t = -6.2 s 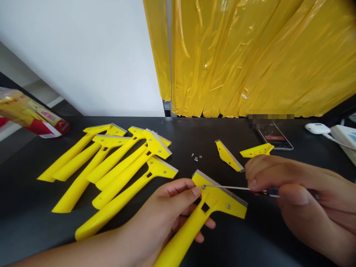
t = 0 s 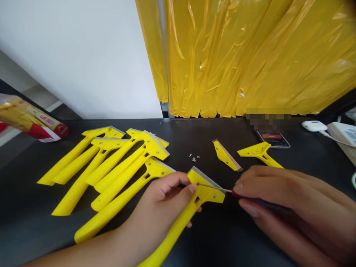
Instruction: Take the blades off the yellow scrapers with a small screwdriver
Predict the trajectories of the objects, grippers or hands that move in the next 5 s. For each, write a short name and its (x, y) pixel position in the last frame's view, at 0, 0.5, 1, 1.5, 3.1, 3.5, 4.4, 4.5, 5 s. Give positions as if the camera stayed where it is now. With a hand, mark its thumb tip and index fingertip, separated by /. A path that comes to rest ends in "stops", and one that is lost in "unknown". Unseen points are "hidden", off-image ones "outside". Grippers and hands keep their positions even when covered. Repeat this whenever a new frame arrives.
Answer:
small screwdriver with dark red handle: (237, 194) (238, 180) (232, 180) (235, 181) (289, 159) (254, 178) (238, 151) (238, 151) (236, 160)
yellow scraper with screwed-on blade: (186, 215) (176, 203) (171, 202) (173, 203) (166, 202) (158, 210) stops
yellow scraper body with long handle: (275, 165) (275, 165) (275, 165) (275, 165) (284, 174) (243, 193) (183, 235) stops
yellow clamp plate with two holes: (225, 156) (225, 156) (225, 156) (225, 156) (225, 156) (225, 156) (226, 157) (227, 157) (221, 168)
metal scraper blade: (229, 154) (229, 154) (229, 154) (229, 154) (229, 154) (227, 153) (223, 151) stops
left hand: (203, 184)/(196, 196) (190, 172)/(184, 165) (186, 174)/(185, 162) (184, 173)/(183, 160) (177, 205)/(200, 203) (202, 212)/(209, 184) (198, 192)/(193, 237) (198, 192)/(195, 235) (195, 187)/(194, 217)
right hand: (244, 207)/(232, 201) (243, 191)/(230, 181) (230, 180)/(225, 199) (233, 185)/(235, 196) (272, 170)/(287, 176) (229, 196)/(242, 190) (230, 162)/(232, 157) (231, 163)/(235, 158) (228, 167)/(232, 170)

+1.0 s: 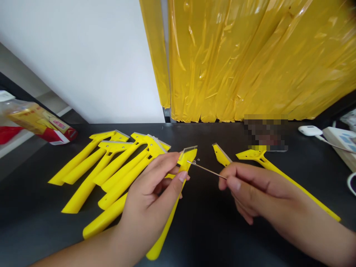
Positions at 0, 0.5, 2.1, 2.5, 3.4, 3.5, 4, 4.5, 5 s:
small screwdriver with dark red handle: (229, 179) (232, 179) (285, 161) (249, 177) (237, 154) (237, 153) (235, 163) (237, 154) (238, 157)
yellow scraper with screwed-on blade: (174, 197) (175, 197) (169, 200) (162, 206) stops
yellow scraper body with long handle: (275, 171) (275, 171) (281, 176) (240, 192) (184, 228) (184, 229) (183, 228) (184, 230) (188, 237)
yellow clamp plate with two holes: (221, 156) (221, 156) (221, 156) (222, 157) (225, 159) (226, 159) (220, 169) (225, 176) (225, 176)
metal scraper blade: (225, 154) (225, 154) (225, 154) (224, 154) (222, 154) (222, 154) (222, 156) (223, 157) (219, 160)
left hand: (187, 173)/(187, 162) (186, 172)/(184, 161) (179, 204)/(200, 202) (202, 208)/(209, 183) (198, 189)/(194, 231) (198, 189)/(196, 230) (195, 185)/(195, 214) (201, 193)/(202, 209) (206, 200)/(208, 222)
right hand: (227, 178)/(223, 197) (229, 183)/(232, 193) (269, 172)/(283, 177) (226, 193)/(239, 189) (229, 164)/(231, 160) (230, 165)/(234, 161) (227, 169)/(231, 172) (230, 162)/(232, 161) (225, 163)/(227, 169)

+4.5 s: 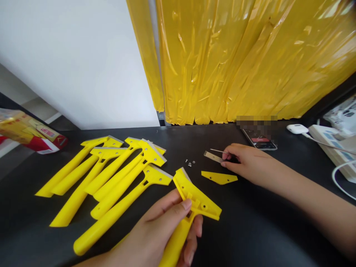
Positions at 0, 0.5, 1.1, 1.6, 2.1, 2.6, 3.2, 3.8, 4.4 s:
small screwdriver with dark red handle: (231, 155) (231, 158) (226, 196) (222, 203) (229, 173) (236, 171) (227, 195) (218, 196) (220, 196)
yellow scraper body with long handle: (180, 235) (183, 243) (186, 247) (186, 251) (179, 247) (177, 249) (184, 250) (185, 253) (182, 250)
yellow clamp plate with two holes: (219, 177) (219, 177) (219, 177) (219, 177) (220, 177) (222, 178) (210, 211) (206, 217) (198, 208)
metal scraper blade: (217, 159) (213, 162) (205, 199) (208, 213) (202, 206) (201, 204) (194, 198) (206, 204) (202, 197)
left hand: (196, 197)/(197, 213) (201, 203)/(203, 225) (205, 208)/(205, 229) (204, 201)/(202, 238) (200, 192)/(197, 221) (198, 193)/(195, 220) (202, 200)/(200, 227) (201, 199)/(205, 223) (204, 209)/(199, 228)
right hand: (224, 163)/(226, 162) (218, 165)/(221, 170) (206, 201)/(218, 211) (200, 215)/(219, 219) (220, 179)/(216, 169) (216, 174)/(223, 186) (202, 212)/(213, 209) (196, 216)/(211, 210) (200, 213)/(215, 211)

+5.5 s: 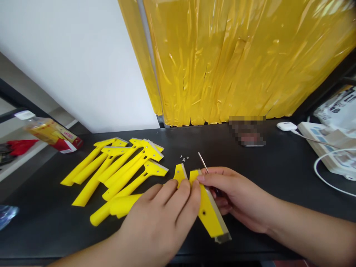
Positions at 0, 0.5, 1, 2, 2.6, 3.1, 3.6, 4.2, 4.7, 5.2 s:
small screwdriver with dark red handle: (212, 185) (216, 189) (210, 180) (203, 170) (207, 169) (205, 171) (203, 173) (204, 170) (205, 170) (206, 161)
yellow scraper body with long handle: (164, 206) (187, 242) (174, 217) (172, 218) (166, 210) (164, 206) (163, 205) (164, 206) (166, 207) (169, 211)
yellow clamp plate with two holes: (206, 208) (212, 217) (187, 190) (182, 190) (175, 180) (171, 174) (171, 173) (173, 174) (175, 175) (178, 181)
metal scraper blade: (216, 206) (221, 209) (193, 183) (188, 183) (181, 172) (176, 167) (175, 165) (177, 167) (177, 168) (183, 176)
left hand: (184, 206)/(200, 189) (216, 217)/(219, 240) (189, 191)/(193, 216) (186, 189)/(190, 214) (178, 181)/(184, 203) (174, 174)/(182, 196) (175, 174)/(181, 194) (178, 176)/(182, 195) (180, 176)/(184, 195) (183, 182)/(185, 201)
right hand: (194, 178)/(209, 190) (193, 206)/(210, 209) (196, 163)/(200, 178) (194, 170)/(185, 167) (190, 174)/(198, 179) (194, 171)/(196, 179) (196, 175)/(191, 182) (195, 178)/(195, 180) (190, 176)/(196, 181) (198, 154)/(197, 165)

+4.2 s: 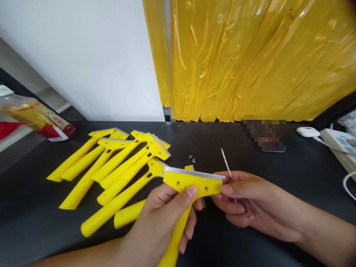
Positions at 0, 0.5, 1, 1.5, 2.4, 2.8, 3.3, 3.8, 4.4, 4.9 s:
small screwdriver with dark red handle: (233, 182) (232, 181) (228, 167) (217, 166) (217, 168) (217, 169) (225, 161) (243, 160) (250, 173) (250, 176)
yellow scraper body with long handle: (179, 225) (180, 224) (184, 230) (185, 238) (185, 238) (186, 237) (184, 231) (180, 225) (179, 222) (178, 221)
yellow clamp plate with two holes: (192, 185) (192, 185) (195, 193) (199, 200) (199, 200) (199, 199) (197, 195) (192, 190) (190, 185) (189, 185)
metal scraper blade: (194, 174) (193, 174) (198, 183) (202, 189) (202, 188) (202, 188) (200, 184) (194, 180) (192, 176) (191, 175)
small silver screw: (194, 161) (194, 161) (194, 161) (194, 161) (194, 162) (193, 165) (199, 156) (196, 162) (202, 185) (202, 189)
left hand: (197, 186)/(200, 210) (197, 184)/(200, 208) (200, 192)/(202, 215) (207, 202)/(206, 226) (207, 200)/(204, 226) (207, 200)/(204, 224) (203, 194)/(202, 219) (195, 190)/(196, 212) (195, 186)/(196, 208) (195, 185)/(196, 209)
right hand: (221, 192)/(219, 193) (214, 188)/(217, 192) (219, 159)/(213, 170) (215, 168)/(215, 170) (215, 169)/(216, 173) (213, 170)/(212, 174) (223, 164)/(220, 164) (241, 162)/(237, 160) (250, 165)/(249, 174) (246, 168)/(250, 180)

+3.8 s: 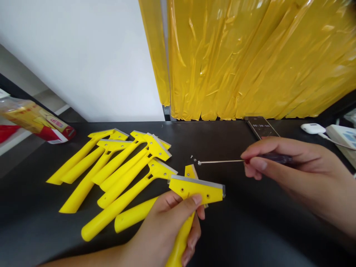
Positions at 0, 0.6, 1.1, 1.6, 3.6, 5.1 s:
small screwdriver with dark red handle: (249, 160) (258, 174) (257, 177) (256, 176) (239, 195) (242, 206)
small silver screw: (199, 163) (206, 187) (207, 191) (210, 192) (220, 188) (218, 193)
right hand: (248, 162)/(243, 159) (258, 165)/(257, 174) (253, 168)/(258, 181) (251, 167)/(254, 181) (247, 216)/(251, 205) (245, 223)/(258, 223)

